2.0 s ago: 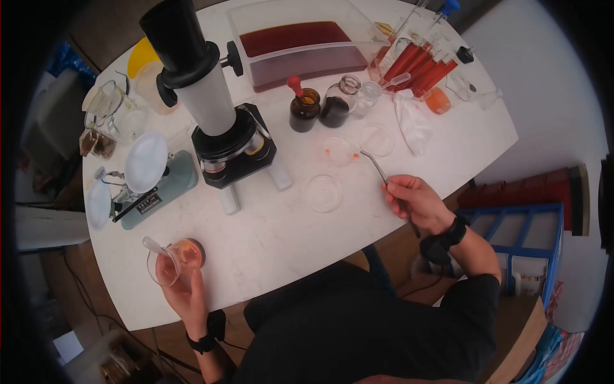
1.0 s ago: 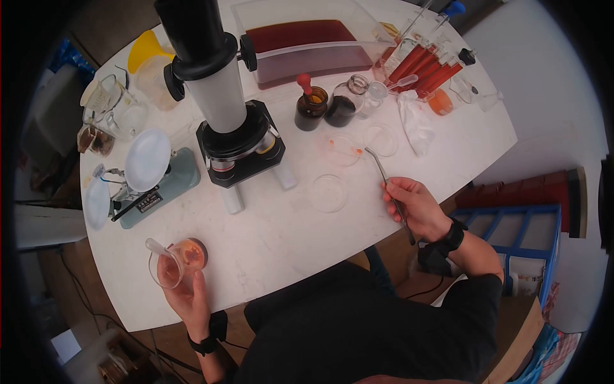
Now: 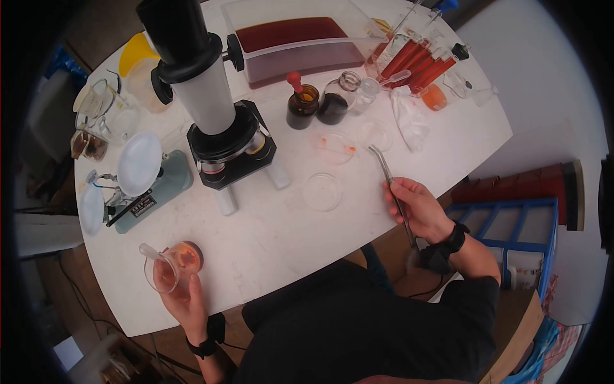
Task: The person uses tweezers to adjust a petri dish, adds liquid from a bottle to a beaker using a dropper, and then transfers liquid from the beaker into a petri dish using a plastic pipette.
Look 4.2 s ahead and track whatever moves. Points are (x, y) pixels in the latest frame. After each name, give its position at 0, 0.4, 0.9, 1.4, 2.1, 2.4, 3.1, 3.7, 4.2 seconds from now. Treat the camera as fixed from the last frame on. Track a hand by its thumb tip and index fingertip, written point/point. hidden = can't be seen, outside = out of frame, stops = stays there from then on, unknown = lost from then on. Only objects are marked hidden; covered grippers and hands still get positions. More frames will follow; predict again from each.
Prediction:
metal tweezers: (394, 192) (395, 200) (368, 213) (362, 215) (384, 200) (377, 199) (322, 228) (291, 194) (282, 190)
clear petri dish: (322, 191) (322, 191) (322, 191) (322, 191) (322, 191) (322, 193) (273, 218) stops
right hand: (392, 183)/(384, 188) (394, 199)/(387, 200) (374, 216)/(367, 219) (366, 220)/(360, 227) (391, 209)/(381, 196) (382, 211)/(371, 199) (339, 236)/(321, 225) (319, 199)/(304, 189) (313, 194)/(307, 192)

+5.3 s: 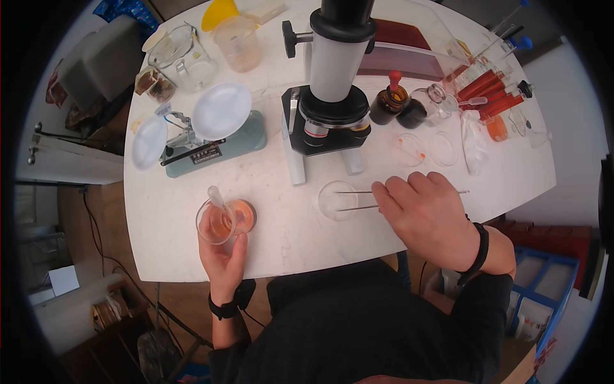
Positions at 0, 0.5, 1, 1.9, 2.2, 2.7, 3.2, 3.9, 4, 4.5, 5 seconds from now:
metal tweezers: (393, 198) (424, 188) (431, 189) (461, 203) stops
glass beaker with orange liquid: (224, 220) (224, 220) (223, 219) (357, 257) (412, 241) (411, 203) (406, 206) (405, 206) (405, 206) (402, 197) (402, 199)
clear plastic pipette: (221, 204) (221, 204) (221, 204) (404, 232) (459, 227) (455, 187) (450, 189) (452, 188) (452, 187) (444, 176) (445, 177)
glass dropper with red bulb: hidden hidden hidden (387, 85) (399, 82) (413, 79) (420, 79) (427, 82) (428, 83) (503, 93) (488, 195)
left hand: (241, 235)/(213, 206) (240, 236)/(213, 207) (244, 231)/(212, 202) (353, 272)/(361, 226) (397, 261)/(417, 217) (400, 229)/(411, 184) (395, 231)/(404, 187) (396, 231)/(404, 185) (396, 230)/(404, 184) (390, 223)/(398, 177) (390, 225)/(400, 179)
right hand: (398, 211)/(392, 195) (428, 203)/(427, 182) (434, 199)/(434, 186) (392, 84)/(388, 65) (411, 84)/(411, 77) (430, 77)/(426, 61) (442, 74)/(442, 66) (447, 79)/(447, 64) (452, 78)/(451, 65) (556, 112)/(547, 93) (531, 210)/(543, 186)

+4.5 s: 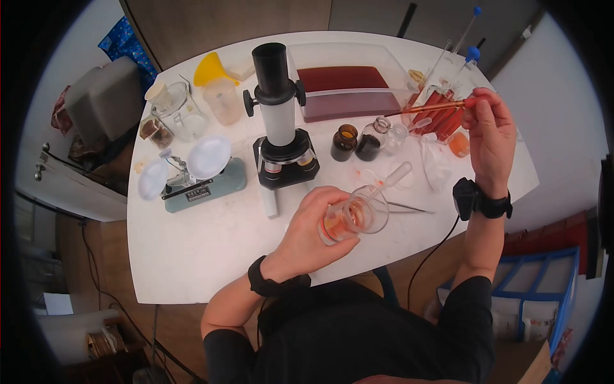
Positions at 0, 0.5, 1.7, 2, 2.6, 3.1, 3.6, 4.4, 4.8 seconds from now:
clear plastic pipette: (381, 189) (382, 190) (386, 198) stops
glass dropper with red bulb: (436, 107) (424, 197) (370, 117) (367, 119) (389, 111) (415, 107) (427, 107) (418, 196) (417, 198)
right hand: (483, 103)/(472, 90) (458, 194)/(463, 169) (379, 111)/(380, 98) (372, 112)/(373, 107) (406, 104)/(408, 93) (434, 99)/(434, 91) (453, 99)/(451, 91) (443, 190)/(449, 167) (438, 190)/(446, 178)

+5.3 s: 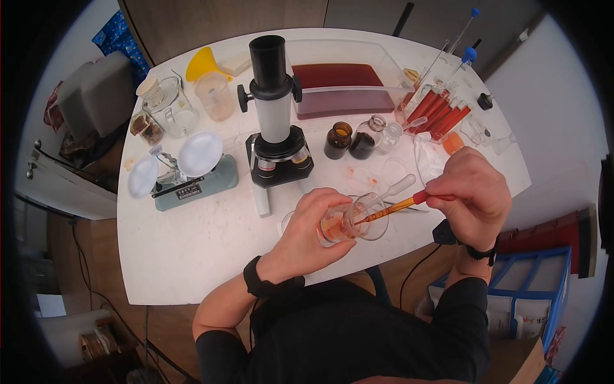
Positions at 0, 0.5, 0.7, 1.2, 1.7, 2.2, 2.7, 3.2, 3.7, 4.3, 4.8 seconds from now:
glass beaker with orange liquid: (353, 220) (353, 221) (353, 221) (352, 219) (352, 220) (352, 221) (354, 225) (288, 240) (263, 237) (257, 235) (255, 234)
clear plastic pipette: (381, 197) (382, 199) (383, 200) (387, 220) (383, 213) (386, 218) (391, 225) (330, 250) (299, 239) (294, 236) (288, 229)
glass dropper with red bulb: (405, 204) (399, 210) (401, 209) (446, 171) (419, 109) (383, 120) (374, 123) stops
right hand: (422, 202)/(428, 188) (410, 211)/(420, 197) (410, 215)/(421, 199) (480, 162)/(481, 137) (439, 101)/(442, 90) (391, 111)/(392, 98) (439, 228)/(422, 180) (343, 264)/(346, 243) (317, 246)/(317, 235) (315, 241)/(314, 229) (308, 241)/(304, 224)

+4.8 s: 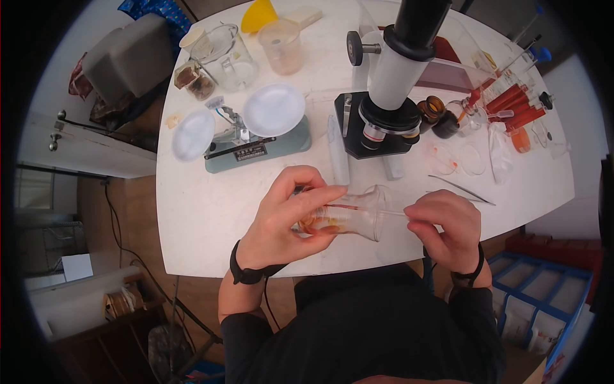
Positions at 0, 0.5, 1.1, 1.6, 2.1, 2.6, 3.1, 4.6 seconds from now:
glass beaker with orange liquid: (342, 213) (342, 211) (341, 208) (321, 203) (316, 198) (319, 198) (322, 198) (326, 199)
clear plastic pipette: (386, 212) (383, 214) (391, 212) (449, 208) (439, 209) (441, 211) hidden (415, 210)
left hand: (328, 228)/(342, 190) (327, 225)/(345, 187) (326, 224)/(340, 186) (318, 223)/(319, 179) (317, 226)/(308, 171) (318, 226)/(310, 170) (322, 227)/(312, 171) (323, 219)/(320, 174)
right hand: (404, 228)/(408, 211) (404, 224)/(405, 212) (417, 219)/(419, 204) (479, 219)/(482, 208) (465, 218)/(467, 208) (465, 222)/(467, 212) unknown

